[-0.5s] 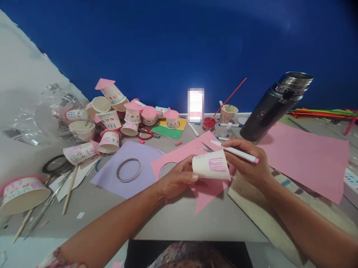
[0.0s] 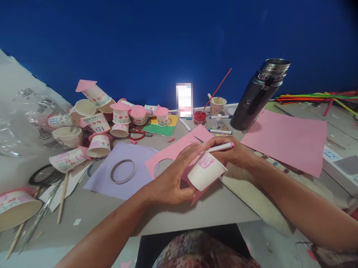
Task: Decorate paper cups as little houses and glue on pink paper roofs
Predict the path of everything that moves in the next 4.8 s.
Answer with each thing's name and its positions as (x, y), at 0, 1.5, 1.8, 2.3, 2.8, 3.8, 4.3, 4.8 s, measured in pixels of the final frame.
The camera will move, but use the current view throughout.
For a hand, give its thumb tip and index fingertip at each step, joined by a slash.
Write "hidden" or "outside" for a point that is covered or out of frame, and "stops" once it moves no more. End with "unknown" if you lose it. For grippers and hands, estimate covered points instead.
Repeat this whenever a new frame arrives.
white paper cup with pink door and window drawings: (206, 171) (193, 154) (193, 155) (194, 155) stops
white marker with pink end: (217, 148) (224, 160) (223, 160) (222, 161) (223, 163) (223, 161) (223, 165) (223, 161)
left hand: (194, 190)/(207, 147) (195, 166)/(191, 141) (195, 168)/(191, 141) stops
right hand: (207, 157)/(205, 152) (212, 160)/(208, 163) (212, 160)/(207, 164) (211, 160)/(207, 163) (211, 162)/(208, 166) (212, 160)/(208, 164) (211, 163)/(207, 168) (211, 160)/(208, 163)

